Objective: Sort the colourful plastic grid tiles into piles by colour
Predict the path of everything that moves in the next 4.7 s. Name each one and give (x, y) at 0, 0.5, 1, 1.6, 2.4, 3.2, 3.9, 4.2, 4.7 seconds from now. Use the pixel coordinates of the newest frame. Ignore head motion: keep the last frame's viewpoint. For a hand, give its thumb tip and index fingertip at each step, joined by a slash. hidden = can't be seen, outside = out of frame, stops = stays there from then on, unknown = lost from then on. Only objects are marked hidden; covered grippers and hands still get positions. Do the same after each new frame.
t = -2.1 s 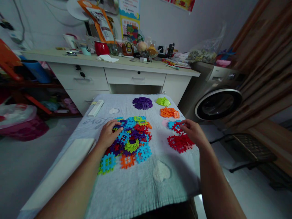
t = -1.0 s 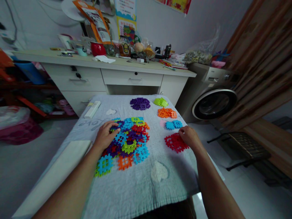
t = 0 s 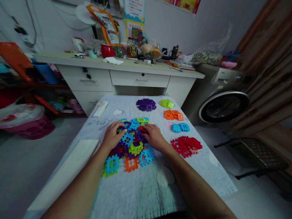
red grid tile: (143, 129) (146, 130) (165, 129) (182, 146) hidden hidden hidden hidden hidden
orange grid tile: (151, 128) (151, 128) (151, 128) (151, 128) (150, 126) (160, 120) (173, 114) (172, 114) hidden
right hand: (144, 135)/(142, 128) (150, 129)/(148, 129) (170, 129)/(168, 130) (187, 146)/(182, 148) (157, 129)/(152, 125) (165, 123)/(163, 123) (176, 117)/(175, 117) unknown

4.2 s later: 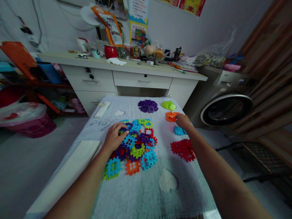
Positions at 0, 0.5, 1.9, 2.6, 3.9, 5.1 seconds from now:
lime green grid tile: (148, 125) (148, 124) (166, 109) (169, 105) (166, 104) hidden
lime green grid tile: (143, 121) (143, 121) (143, 121) (143, 121) (143, 121) (165, 104)

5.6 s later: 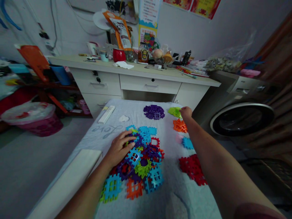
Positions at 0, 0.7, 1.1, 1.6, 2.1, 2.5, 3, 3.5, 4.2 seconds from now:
light blue grid tile: (152, 131) (152, 131) (152, 131) (155, 131) (181, 130) (194, 140) (194, 142) hidden hidden
right hand: (181, 111)/(181, 110) (176, 113)/(175, 109) (156, 128)/(154, 125) (156, 136)/(156, 128) (185, 132)/(184, 131) (195, 143)/(193, 142) (184, 123)/(181, 120) unknown

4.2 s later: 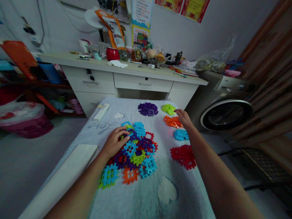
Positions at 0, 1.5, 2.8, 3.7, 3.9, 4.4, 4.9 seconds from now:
light blue round grid tile: (138, 127) (139, 126) (189, 131) (185, 135) hidden hidden hidden
right hand: (176, 112)/(172, 113) (140, 130)/(140, 123) (192, 128)/(191, 126) (186, 127)/(185, 126) (162, 133)/(159, 131) (148, 135)/(142, 131) (151, 131)/(149, 130)

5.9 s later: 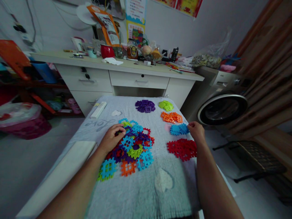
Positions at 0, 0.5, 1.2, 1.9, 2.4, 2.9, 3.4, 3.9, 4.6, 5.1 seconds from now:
light blue grid tile: (137, 128) (137, 128) (137, 127) (165, 125) (176, 127) (176, 128) (176, 129) hidden hidden hidden
light blue square frame tile: hidden hidden hidden (137, 129) (137, 129) (137, 129) (137, 129) (136, 130) (163, 129) (163, 129)
left hand: (125, 132)/(125, 133) (125, 132)/(125, 133) (123, 132)/(124, 130) (123, 132)/(125, 127) stops
right hand: (189, 126)/(188, 126) (159, 125)/(157, 125) (141, 132)/(137, 125) (168, 128)/(164, 120) (178, 130)/(175, 123) (177, 130)/(175, 124) (145, 132)/(142, 128) (137, 133)/(136, 131) (166, 126)/(163, 126) (164, 132)/(161, 126)

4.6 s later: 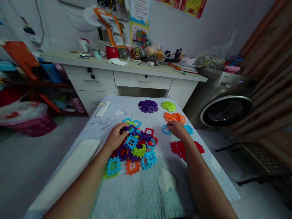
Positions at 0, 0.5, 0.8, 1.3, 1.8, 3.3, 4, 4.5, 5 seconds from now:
red square frame tile: (149, 132) (149, 132) (149, 132) (149, 131) (153, 130) (186, 147) hidden hidden hidden
right hand: (169, 126)/(166, 126) (168, 132)/(164, 127) (168, 132)/(163, 126) (153, 133)/(148, 130) (157, 133)/(153, 125) (189, 149)/(183, 140) (156, 148)/(153, 137) (158, 149)/(154, 141) (157, 149)/(154, 137)

